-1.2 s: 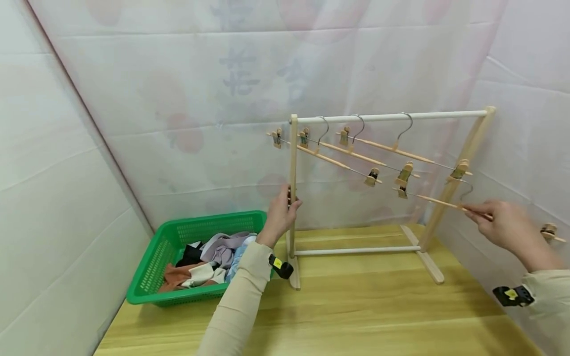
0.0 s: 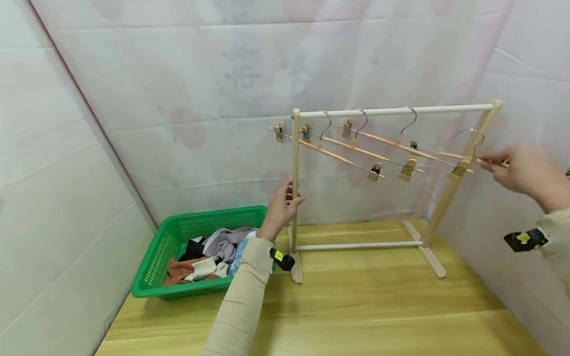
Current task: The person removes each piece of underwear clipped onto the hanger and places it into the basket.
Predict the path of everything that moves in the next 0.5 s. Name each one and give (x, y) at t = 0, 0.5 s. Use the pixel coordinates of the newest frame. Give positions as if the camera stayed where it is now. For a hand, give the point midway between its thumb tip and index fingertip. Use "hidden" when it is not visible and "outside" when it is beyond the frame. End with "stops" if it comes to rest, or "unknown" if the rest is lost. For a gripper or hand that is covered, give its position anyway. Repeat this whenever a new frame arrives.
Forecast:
wooden clip hanger: (478, 161) (474, 130)
right hand: (498, 162) (491, 133)

